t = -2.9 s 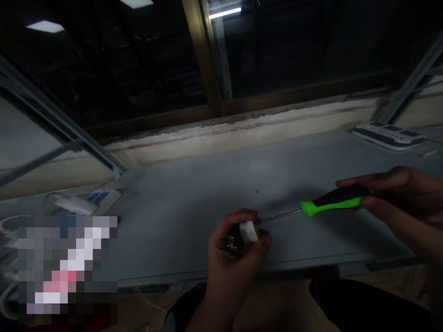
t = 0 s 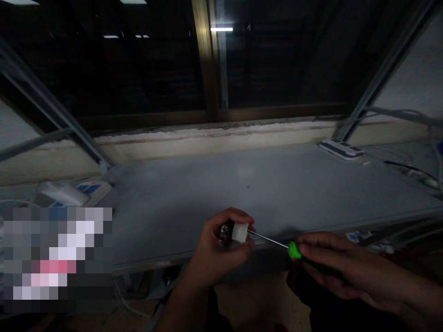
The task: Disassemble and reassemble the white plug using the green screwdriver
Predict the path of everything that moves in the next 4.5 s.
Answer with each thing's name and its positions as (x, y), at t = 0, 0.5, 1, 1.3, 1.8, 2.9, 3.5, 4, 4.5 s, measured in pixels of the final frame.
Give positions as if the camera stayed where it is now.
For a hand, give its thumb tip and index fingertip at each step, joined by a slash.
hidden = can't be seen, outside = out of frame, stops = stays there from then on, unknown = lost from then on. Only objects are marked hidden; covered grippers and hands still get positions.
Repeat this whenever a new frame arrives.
white and dark brown plug socket: (234, 232) (233, 220) (237, 221) (238, 221) (239, 219) (237, 221) (237, 229) (247, 233) (243, 233)
green and black screwdriver: (295, 250) (288, 239) (279, 224) (284, 217) (285, 221) (280, 222) (299, 227) (310, 234) hidden
left hand: (255, 245)/(250, 227) (230, 211)/(237, 209) (238, 210)/(242, 212) (240, 214)/(240, 214) (241, 209)/(243, 210) (238, 212)/(241, 211) (259, 235)/(251, 217) (267, 240)/(266, 224) (266, 242)/(262, 227)

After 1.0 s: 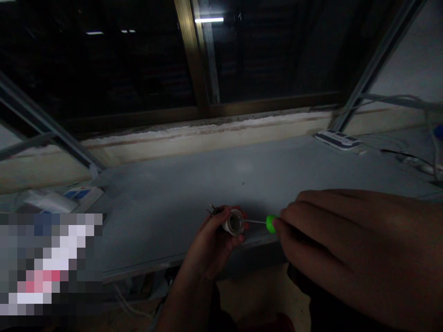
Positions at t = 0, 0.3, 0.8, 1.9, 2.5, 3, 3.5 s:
white and dark brown plug socket: (231, 220) (232, 221) (233, 218) (230, 220) (231, 228) (241, 232) (236, 233)
green and black screwdriver: (272, 223) (278, 214) (279, 218) (272, 221) (294, 224) (306, 229) hidden
left hand: (232, 209)/(236, 211) (233, 213)/(234, 213) (234, 208)/(237, 209) (231, 211)/(235, 209) (254, 234)/(245, 216) (262, 238)/(260, 223) (261, 241)/(256, 226)
right hand: (293, 243)/(287, 241) (289, 214)/(289, 223) (306, 233)/(292, 238) (285, 269)/(291, 253) (288, 220)/(309, 240) (318, 239)/(307, 236) unknown

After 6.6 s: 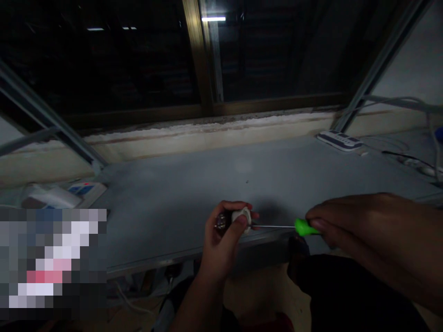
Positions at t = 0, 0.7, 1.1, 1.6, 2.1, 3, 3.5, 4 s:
white and dark brown plug socket: (235, 219) (220, 217) (217, 209) (216, 209) (217, 212) stops
green and black screwdriver: (302, 227) (275, 222) (266, 208) stops
left hand: (244, 215)/(242, 210) (243, 218)/(229, 207) (236, 212)/(224, 200) (232, 213)/(222, 203) (232, 217)/(223, 207) (230, 217)/(220, 208) stops
right hand: (312, 234)/(313, 240) (282, 230)/(278, 221) (273, 200)/(269, 210) (275, 208)/(271, 213) (279, 203)/(274, 207) (281, 208)/(279, 205) (280, 210)/(277, 205) (288, 216)/(286, 204)

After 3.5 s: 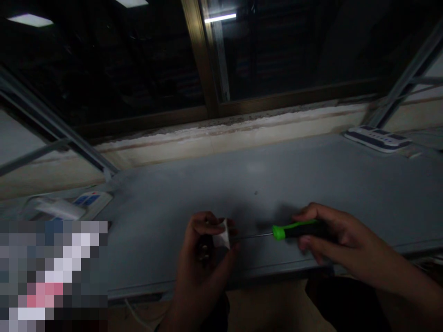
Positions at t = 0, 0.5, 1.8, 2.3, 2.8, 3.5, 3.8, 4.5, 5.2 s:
white and dark brown plug socket: (215, 241) (213, 239) (212, 237) (209, 236) (210, 244) (220, 239) (224, 233) (219, 230) (231, 214)
green and black screwdriver: (278, 232) (281, 235) (283, 243) (286, 247) (290, 252) (286, 256) (284, 257) (280, 240) (314, 182)
left hand: (234, 245)/(222, 237) (231, 245)/(218, 237) (234, 245)/(217, 233) (200, 231)/(210, 226) (202, 237)/(215, 233) (215, 230)/(220, 229) (223, 224)/(225, 225) (220, 225)/(219, 224) (236, 224)/(226, 205)
right hand: (298, 238)/(294, 228) (311, 249)/(307, 232) (312, 238)/(303, 233) unknown

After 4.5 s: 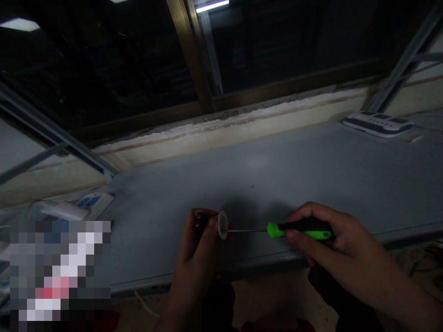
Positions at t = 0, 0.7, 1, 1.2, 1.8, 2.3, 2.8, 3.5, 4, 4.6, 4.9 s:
white and dark brown plug socket: (214, 224) (226, 208) (228, 214) (229, 213) (233, 213) (227, 168) (226, 168) (234, 185) stops
green and black screwdriver: (274, 231) (308, 172) (319, 176) (309, 173) (300, 176) (279, 181) (253, 188) (257, 148) (251, 164) stops
left hand: (215, 219)/(215, 218) (231, 218)/(221, 200) (237, 225)/(230, 209) (239, 222)/(232, 208) (246, 221)/(232, 211) (234, 174)/(228, 167) (231, 173)/(228, 165) (241, 196)/(242, 182) stops
right hand: (286, 233)/(288, 232) (308, 188)/(319, 181) (304, 179)/(301, 176) (294, 180)/(289, 175) (284, 187)/(282, 180) (267, 188)/(274, 196) (258, 192)/(256, 195) (245, 162)/(244, 157) (244, 178)/(246, 177) stops

